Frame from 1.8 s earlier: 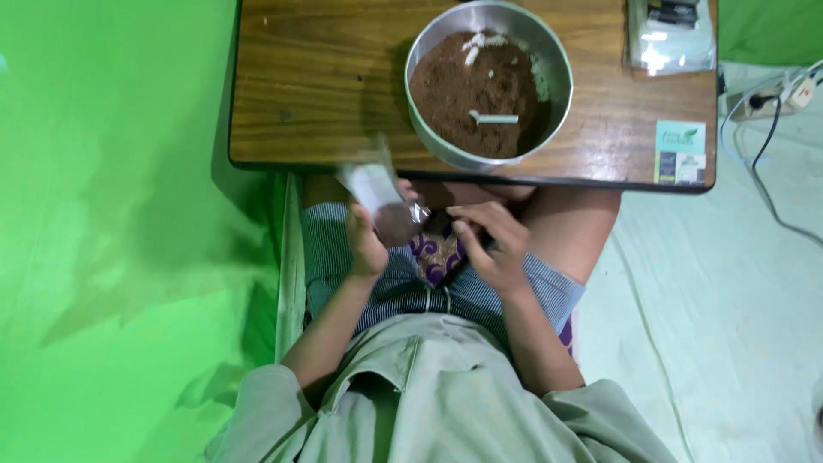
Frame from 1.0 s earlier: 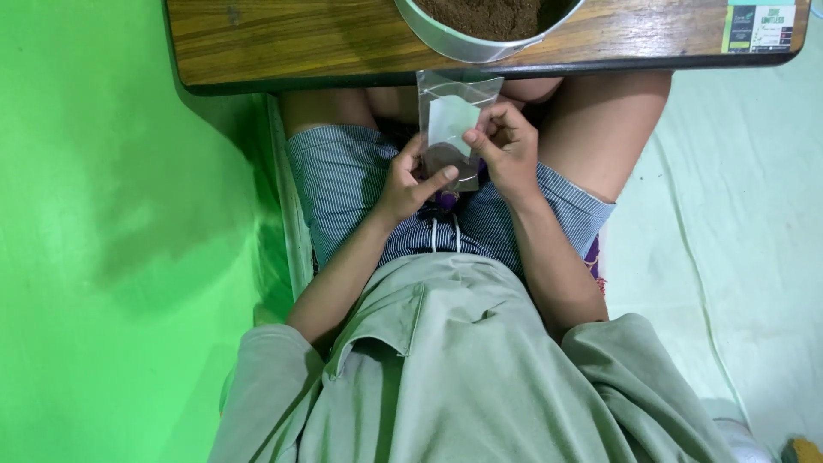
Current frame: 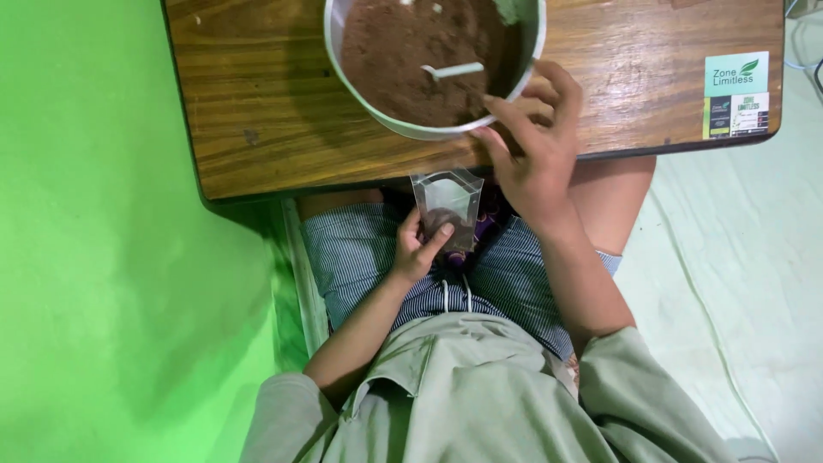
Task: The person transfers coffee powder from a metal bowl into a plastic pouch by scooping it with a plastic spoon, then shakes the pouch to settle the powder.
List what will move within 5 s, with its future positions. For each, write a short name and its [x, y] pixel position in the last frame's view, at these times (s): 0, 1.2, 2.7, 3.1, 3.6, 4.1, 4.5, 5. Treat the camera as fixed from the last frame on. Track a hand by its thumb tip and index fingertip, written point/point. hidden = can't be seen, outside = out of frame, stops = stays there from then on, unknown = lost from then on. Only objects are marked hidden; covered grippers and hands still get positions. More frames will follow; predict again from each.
clear plastic pouch with white label backing: [447, 211] outside outside outside outside outside outside outside
metal bowl of coffee powder: [433, 46] outside stops
left hand: [448, 232]/[448, 210] outside outside outside outside outside outside outside
right hand: [472, 123]/[481, 99] outside outside outside outside outside outside outside

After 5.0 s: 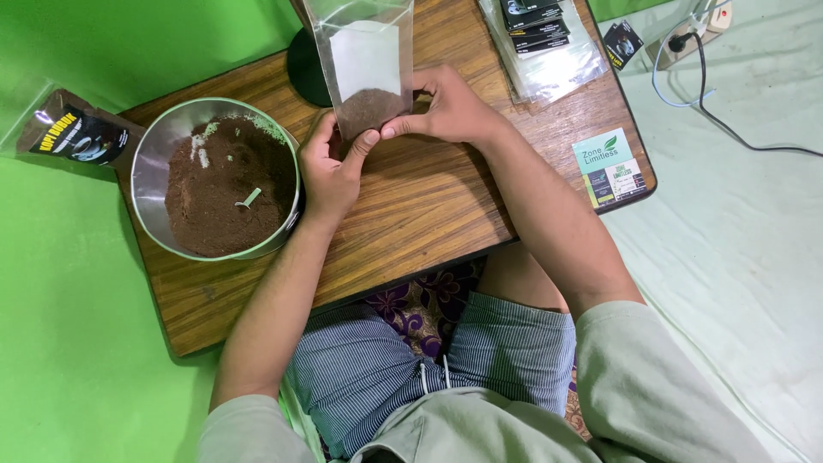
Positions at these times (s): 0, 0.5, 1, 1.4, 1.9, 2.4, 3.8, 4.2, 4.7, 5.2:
clear plastic pouch with white label backing: [365, 62] [359, 60] [361, 75] [373, 66] [375, 82] [374, 85] [361, 56] [363, 55] [368, 67] [367, 63]
left hand: [376, 131]/[363, 112] [371, 131]/[345, 100] [374, 130]/[355, 115] [364, 129]/[362, 120] [361, 129]/[361, 135] [386, 139]/[377, 131] [373, 126]/[367, 131] [374, 127]/[374, 131] [372, 128]/[370, 125] [386, 132]/[370, 122]
right hand: [388, 140]/[380, 108] [387, 148]/[386, 125] [383, 144]/[380, 121] [389, 135]/[393, 119] [381, 136]/[391, 123] [380, 125]/[395, 130] [382, 137]/[387, 114] [382, 125]/[396, 122] [390, 119]/[399, 122] [383, 137]/[400, 131]

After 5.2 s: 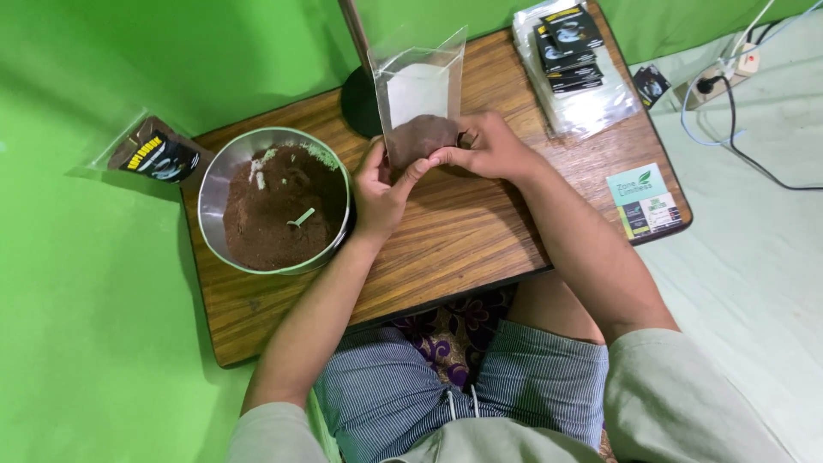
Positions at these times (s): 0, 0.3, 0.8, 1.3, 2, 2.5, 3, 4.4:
left hand: [432, 159]/[419, 149] [427, 160]/[409, 157] [430, 162]/[415, 166] [422, 160]/[415, 161] [420, 151]/[419, 160] [430, 162]/[426, 162] [417, 155]/[416, 159] [415, 153]/[382, 112]
right hand: [428, 164]/[444, 159] [435, 172]/[447, 159] [437, 174]/[448, 167] [434, 177]/[443, 167] [435, 145]/[446, 150] [426, 148]/[438, 153] [435, 136]/[444, 145] [442, 116]/[447, 116]

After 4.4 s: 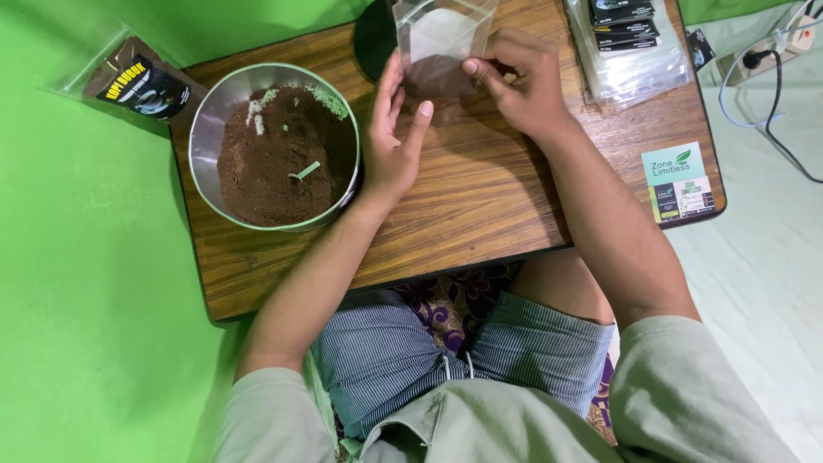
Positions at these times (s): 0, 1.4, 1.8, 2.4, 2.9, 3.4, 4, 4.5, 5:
clear plastic pouch with white label backing: [440, 45] [487, 37] [476, 40] [473, 44] [480, 48] [483, 46] [480, 49] [496, 41] [496, 37]
right hand: [462, 66]/[468, 67] [495, 45]/[502, 61] [484, 60]/[488, 60] [476, 72]/[500, 75] [488, 47]/[500, 70] [493, 45]/[508, 69] [493, 45]/[503, 62] [494, 45]/[498, 50] [496, 40]/[496, 43]

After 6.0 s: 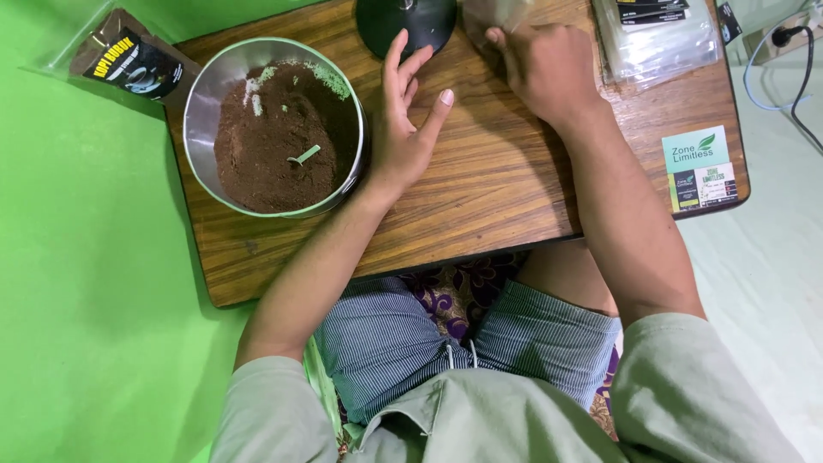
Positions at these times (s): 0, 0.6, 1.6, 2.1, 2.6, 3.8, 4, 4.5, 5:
clear plastic pouch with white label backing: [492, 19] [493, 24] [498, 23] [468, 56] [480, 83] [205, 238] [220, 251] [349, 189] [358, 212]
metal bowl of coffee powder: [274, 127] [274, 127] [274, 127] [274, 127] [274, 127] [304, 136] [368, 137] [451, 153] [451, 153]
small white plastic spoon: [305, 154] [305, 154] [305, 154] [305, 154] [305, 154] [305, 154] [305, 154] [470, 202] [457, 209]
left hand: [449, 97]/[402, 37] [450, 94]/[398, 36] [453, 97]/[398, 36] [446, 106]/[438, 74] [496, 142]/[421, 76] [262, 239]/[182, 222] [280, 251]/[191, 233] [364, 188]/[319, 173] [392, 241]/[334, 180]
right hand: [499, 26]/[515, 52] [500, 22]/[519, 51] [496, 31]/[501, 51] [503, 65]/[505, 80] [498, 119]/[498, 114] [376, 182]/[375, 167] [446, 191]/[439, 176] [506, 185]/[495, 168] [490, 194]/[483, 181]

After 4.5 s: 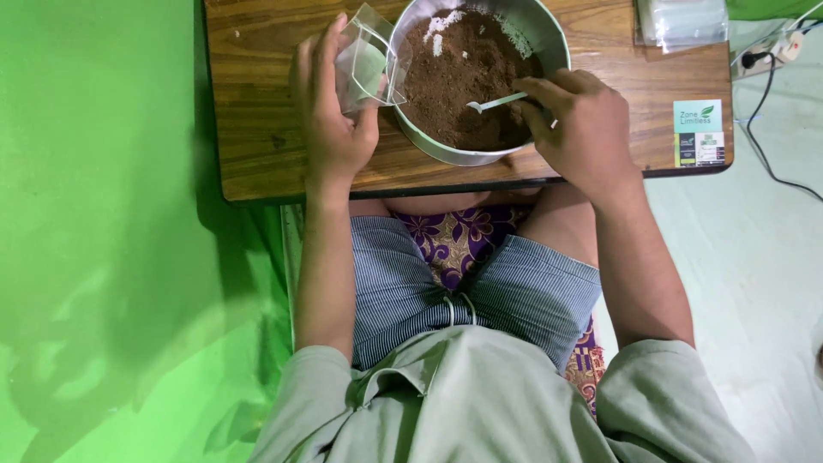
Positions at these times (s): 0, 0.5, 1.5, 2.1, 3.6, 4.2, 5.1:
clear plastic pouch with white label backing: [366, 64] [379, 84] [396, 95] [392, 84] [395, 87] [395, 99] [388, 88]
small white plastic spoon: [499, 102] [489, 101] [484, 66] [490, 78] [491, 62] [455, 101] [426, 77]
left hand: [377, 74]/[345, 25] [408, 128]/[362, 37] [431, 131]/[380, 55] [431, 113]/[378, 46] [423, 108]/[382, 50] [423, 113]/[371, 61] [416, 115]/[375, 50]
right hand: [527, 102]/[522, 80] [511, 106]/[511, 88] [528, 102]/[526, 96] [525, 94]/[529, 83] [535, 89]/[542, 79] [484, 115]/[480, 103] [483, 106]/[467, 101]

